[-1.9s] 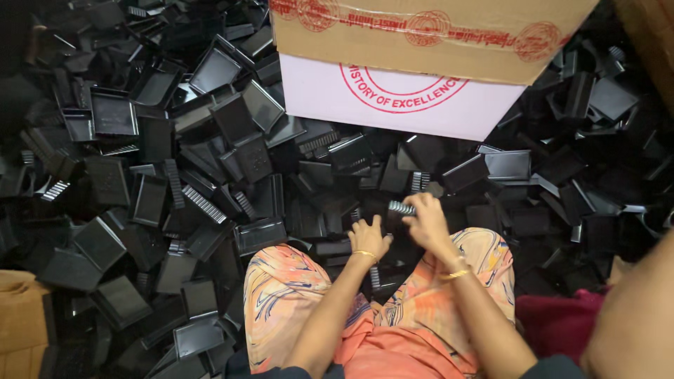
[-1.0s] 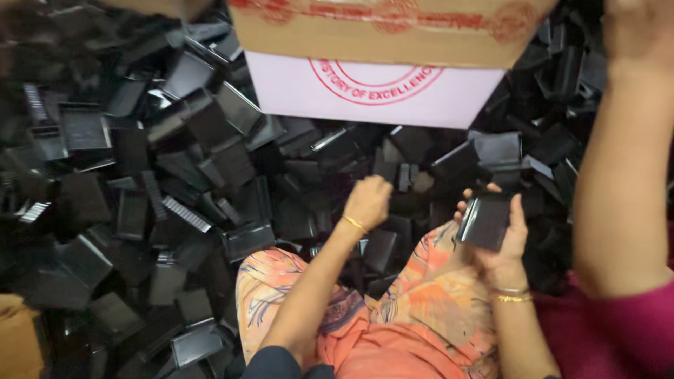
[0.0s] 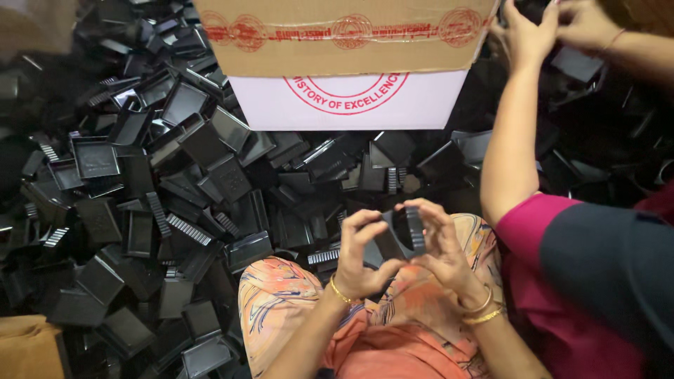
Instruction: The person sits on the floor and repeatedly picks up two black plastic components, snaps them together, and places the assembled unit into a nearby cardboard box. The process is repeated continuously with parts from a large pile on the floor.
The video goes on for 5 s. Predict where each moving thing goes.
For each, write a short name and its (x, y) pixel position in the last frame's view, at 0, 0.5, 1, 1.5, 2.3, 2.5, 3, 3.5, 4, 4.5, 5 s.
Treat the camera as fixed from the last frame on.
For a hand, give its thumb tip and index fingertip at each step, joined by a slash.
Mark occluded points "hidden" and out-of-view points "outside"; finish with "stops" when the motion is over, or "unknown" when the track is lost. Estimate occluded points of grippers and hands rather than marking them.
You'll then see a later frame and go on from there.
black ribbed plastic case half: (409, 230) (397, 228) (396, 219) (423, 197) (335, 192) (402, 1) hidden hidden hidden hidden hidden
black plastic case half: (381, 242) (376, 245) (385, 228) (359, 214) (318, 192) (373, 2) hidden hidden hidden hidden hidden
black ribbed plastic case half: hidden hidden hidden hidden hidden (386, 208) (386, 208) (402, 193) (385, 220) (378, 235) (372, 231)
black plastic case half: hidden hidden hidden hidden hidden (366, 173) (366, 173) (381, 161) (348, 208) (365, 246) (366, 240)
left hand: (405, 260)/(384, 223) (398, 259)/(380, 227) (370, 239)/(369, 217) (381, 227)/(368, 214) (298, 214)/(298, 190) (293, 214)/(290, 202) (347, 198)/(348, 193) (391, 167)/(377, 145) (343, 234)/(339, 208) (362, 268)/(365, 249) (357, 254)/(344, 228)
right hand: (412, 263)/(424, 207) (398, 261)/(407, 206) (423, 218)/(406, 195) (443, 192)/(445, 180) (345, 218)/(331, 190) (426, 6)/outside (388, 154)/(410, 151) (414, 205)/(415, 188) (397, 231)/(402, 219) (384, 257)/(379, 202) (383, 232)/(381, 198)

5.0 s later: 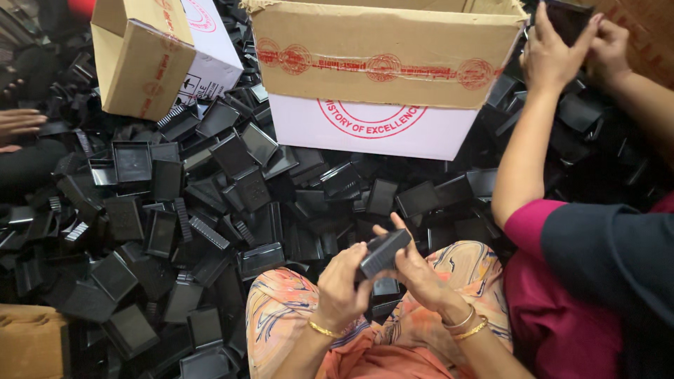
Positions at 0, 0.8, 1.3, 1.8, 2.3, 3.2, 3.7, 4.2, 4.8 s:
black shallow plastic tray: (385, 286) (385, 286) (385, 286) (385, 286) (385, 286) (385, 286) (382, 294) (322, 207) (310, 211)
black ribbed plastic case half: (388, 248) (373, 257) (385, 273) (376, 264) (373, 242) hidden hidden hidden hidden
black plastic case half: (381, 257) (357, 254) (356, 282) (353, 273) (370, 248) hidden hidden hidden hidden
black plastic case half: (417, 199) (417, 199) (417, 199) (417, 199) (417, 199) (417, 199) (464, 199) (432, 245) (452, 246)
left hand: (371, 271)/(361, 243) (369, 264)/(346, 238) (362, 298)/(352, 248) (380, 289)/(359, 247) (359, 265)/(347, 242) (372, 236)/(371, 230) (399, 295)/(394, 259) (317, 213)/(299, 204) (407, 264)/(398, 260)
right hand: (397, 252)/(395, 220) (366, 278)/(384, 227) (383, 309)/(381, 245) (371, 304)/(371, 246) (382, 254)/(392, 218) (436, 216)/(427, 194) (456, 219)/(478, 201) (431, 257)/(450, 220) (451, 257)/(472, 220)

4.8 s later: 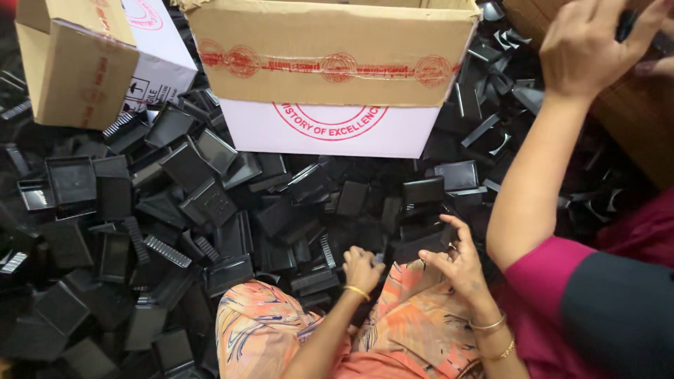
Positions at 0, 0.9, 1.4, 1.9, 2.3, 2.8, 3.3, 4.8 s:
black plastic case half: (423, 244) (372, 281) (359, 258) outside hidden hidden hidden hidden
black plastic case half: (376, 259) (351, 295) (353, 267) outside hidden hidden hidden hidden
left hand: (383, 262)/(374, 259) (378, 301)/(361, 271) (348, 282)/(331, 256) (285, 274)/(269, 251) (272, 288)/(268, 278) (296, 288)/(294, 280) (293, 295)/(283, 279) (207, 332)/(192, 300)
right hand: (423, 255)/(441, 216) (359, 312)/(366, 243) (366, 269)/(369, 230) (428, 16)/outside (398, 184)/(414, 177) (368, 259)/(365, 235) (349, 252)/(339, 240) (402, 177)/(440, 165)

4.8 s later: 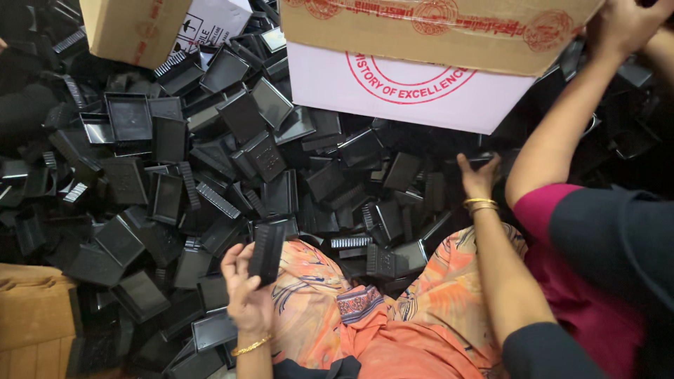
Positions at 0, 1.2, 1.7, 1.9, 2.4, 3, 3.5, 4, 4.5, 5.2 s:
black ribbed plastic case half: (266, 253) (369, 232) hidden hidden hidden hidden hidden hidden hidden hidden
black plastic case half: (476, 163) (373, 226) hidden hidden hidden hidden hidden hidden hidden hidden
black plastic case half: (241, 117) (241, 117) (241, 117) (243, 115) (273, 116) (289, 156) (370, 270) (369, 272) (364, 242) hidden
black ribbed plastic case half: hidden hidden hidden hidden hidden (391, 220) (390, 236) (388, 248) (374, 229) hidden
black plastic case half: hidden hidden hidden hidden hidden hidden (281, 212) (281, 212) (281, 212) (286, 195)
left hand: (254, 281)/(239, 248) (353, 261)/(349, 232) (255, 144)/(247, 131) (256, 128)/(231, 114) (301, 139)/(305, 110) (309, 166)/(274, 136) (381, 270)/(370, 238) (383, 284)/(374, 256) (361, 254)/(348, 234) (293, 207)/(288, 211)
right hand: (455, 152)/(499, 144) (388, 236)/(380, 201) (374, 86)/(377, 54) (336, 201)/(314, 169) (368, 228)/(353, 195) (377, 231)/(379, 231) (394, 258)/(396, 214) (400, 275)/(388, 241) (394, 233)/(389, 202) (314, 172)/(320, 163)

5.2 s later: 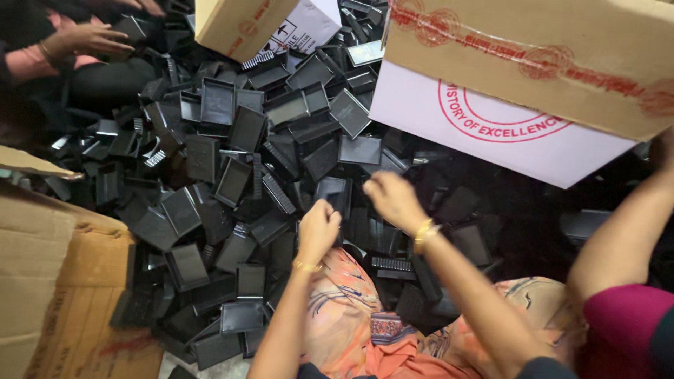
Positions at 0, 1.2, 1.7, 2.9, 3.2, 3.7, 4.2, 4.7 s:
black plastic case half: (331, 200) (314, 250) (378, 268) hidden hidden hidden hidden hidden
black plastic case half: hidden (348, 214) (397, 245) hidden hidden hidden hidden hidden
black plastic case half: hidden hidden hidden (336, 210) (327, 255) (394, 282) (398, 281) (394, 286)
black ribbed plastic case half: hidden hidden hidden (407, 192) (399, 233) (422, 272) (403, 274) (400, 280)
left hand: (334, 213)/(328, 216) (327, 268)/(306, 243) (395, 291)/(383, 245) (349, 231)/(343, 197) (333, 270)/(313, 247) (401, 317)/(407, 272) (388, 296)/(388, 268) (394, 304)/(387, 272)
right hand: (367, 185)/(372, 176) (350, 226)/(352, 183) (396, 273)/(397, 218) (390, 216)/(390, 205) (402, 253)/(402, 240) (421, 310)/(427, 236) (420, 288)/(424, 256) (407, 300)/(413, 259)

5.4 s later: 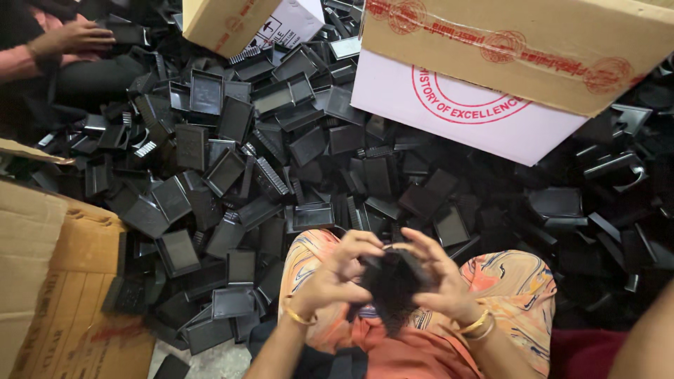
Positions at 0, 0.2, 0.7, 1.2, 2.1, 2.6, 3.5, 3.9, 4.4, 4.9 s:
black plastic case half: (377, 282) (380, 281) (401, 249) (498, 152) hidden hidden hidden hidden hidden hidden
black ribbed plastic case half: (405, 279) (401, 268) (412, 240) (504, 146) hidden hidden hidden hidden hidden hidden
black plastic case half: hidden hidden hidden hidden (275, 182) (276, 177) (370, 251) (376, 262) (389, 244) (385, 238)
black ribbed plastic case half: hidden hidden hidden hidden (376, 238) (413, 224) (405, 239) (399, 248) (398, 238) (389, 228)
left hand: (370, 299)/(382, 253) (388, 311)/(391, 267) (405, 297)/(380, 253) (321, 207)/(318, 191) (290, 203)/(293, 168) (301, 191)/(302, 176) (385, 280)/(375, 237) (389, 289)/(393, 262) (383, 260)/(373, 230) (373, 255)/(360, 220)
right hand: (411, 302)/(404, 231) (403, 302)/(406, 231) (423, 243)/(418, 211) (498, 133)/(506, 125) (377, 251)/(379, 233) (410, 244)/(431, 204) (395, 270)/(407, 213) (393, 289)/(395, 225) (408, 244)/(404, 209) (410, 238)/(414, 219)

